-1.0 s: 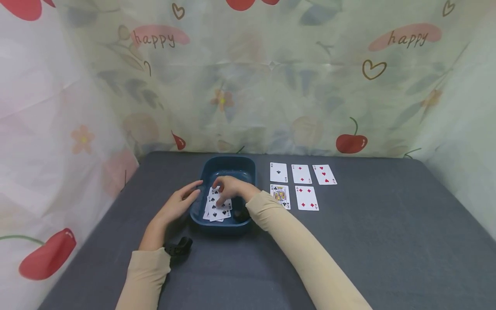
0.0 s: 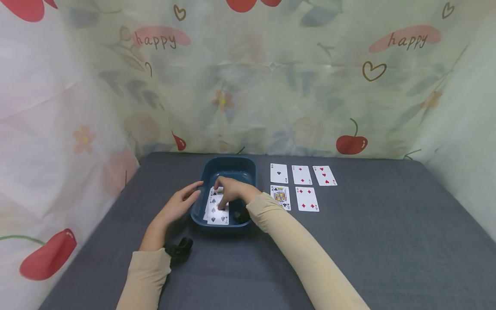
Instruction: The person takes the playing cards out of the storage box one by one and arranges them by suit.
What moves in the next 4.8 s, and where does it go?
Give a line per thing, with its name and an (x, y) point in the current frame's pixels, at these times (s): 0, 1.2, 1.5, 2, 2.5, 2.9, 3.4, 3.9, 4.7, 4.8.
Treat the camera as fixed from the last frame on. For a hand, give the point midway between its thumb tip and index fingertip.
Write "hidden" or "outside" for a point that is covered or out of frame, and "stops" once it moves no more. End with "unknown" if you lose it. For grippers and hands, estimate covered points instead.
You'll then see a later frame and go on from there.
eight of spades card: (219, 208) (267, 175) (291, 171) (334, 168) (349, 173) (348, 175) stops
right hand: (218, 197) (266, 166) (290, 164) (334, 164) (349, 169) (350, 172) (350, 173) (335, 164) (254, 163) (247, 164)

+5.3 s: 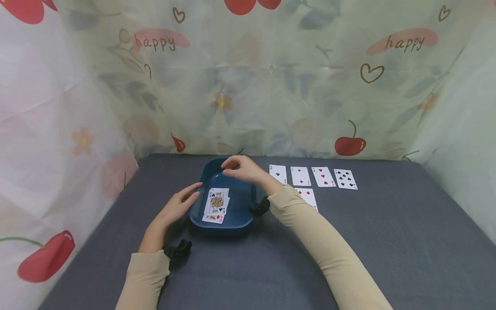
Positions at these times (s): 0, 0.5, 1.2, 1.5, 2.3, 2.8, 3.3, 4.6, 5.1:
king of spades card: (217, 201) (217, 201) (217, 202) (218, 203) (217, 188) (247, 181) (289, 182) (358, 201) (357, 203)
right hand: (224, 170) (217, 181) (218, 195) (219, 196) (217, 175) (247, 170) (286, 169) (353, 190) (355, 192)

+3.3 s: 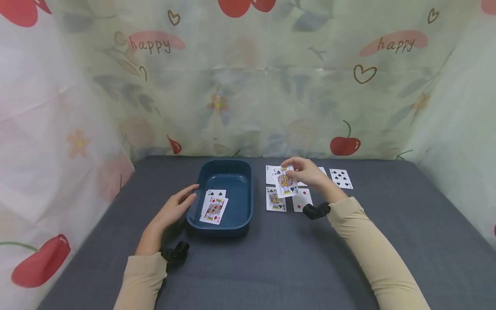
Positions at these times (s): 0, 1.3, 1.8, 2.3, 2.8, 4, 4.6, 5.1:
king of spades card: (285, 182) (353, 200) stops
right hand: (283, 169) (349, 189) (350, 191) (332, 180) (269, 172) (213, 189) (216, 200) (214, 193)

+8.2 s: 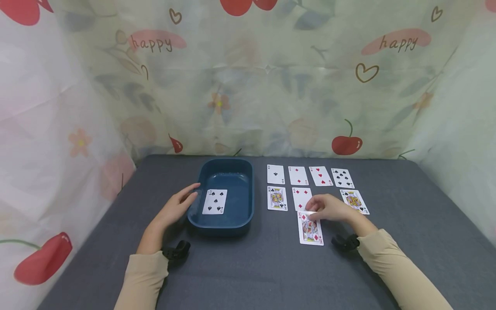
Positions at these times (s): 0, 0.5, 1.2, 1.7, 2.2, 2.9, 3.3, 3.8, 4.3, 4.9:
five of spades card: (215, 201) (215, 201) (215, 201) (215, 201) (215, 201) (215, 201) (214, 202) (214, 201) (211, 193) (222, 181)
right hand: (306, 212) (306, 213) (273, 193) (235, 181) (217, 178) (216, 190) (218, 194) (219, 195) (216, 183) (226, 170)

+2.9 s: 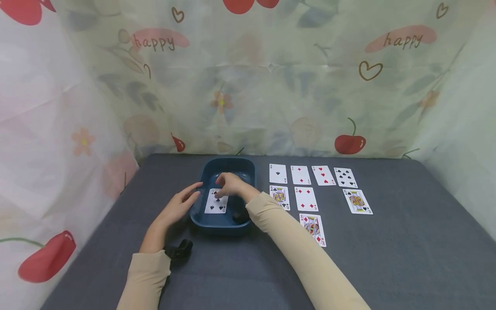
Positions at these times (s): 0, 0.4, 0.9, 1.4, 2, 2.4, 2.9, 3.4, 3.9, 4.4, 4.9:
five of spades card: (217, 201) (217, 201) (216, 202) (213, 193) (224, 181) (244, 182) (279, 187) (309, 195) (341, 208) (368, 223) (372, 228)
right hand: (218, 189) (220, 193) (221, 194) (218, 182) (228, 169) (246, 171) (281, 176) (310, 185) (339, 196) (363, 211) (367, 219)

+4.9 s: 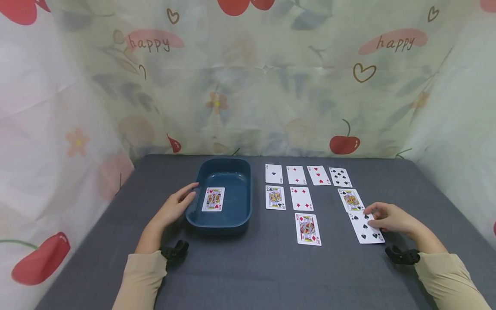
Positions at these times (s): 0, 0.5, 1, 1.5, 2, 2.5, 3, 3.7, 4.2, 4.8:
right hand: (361, 218) (361, 219) (361, 214) (315, 193) (259, 182) (224, 176) (213, 182) (217, 191) (217, 194) (217, 195)

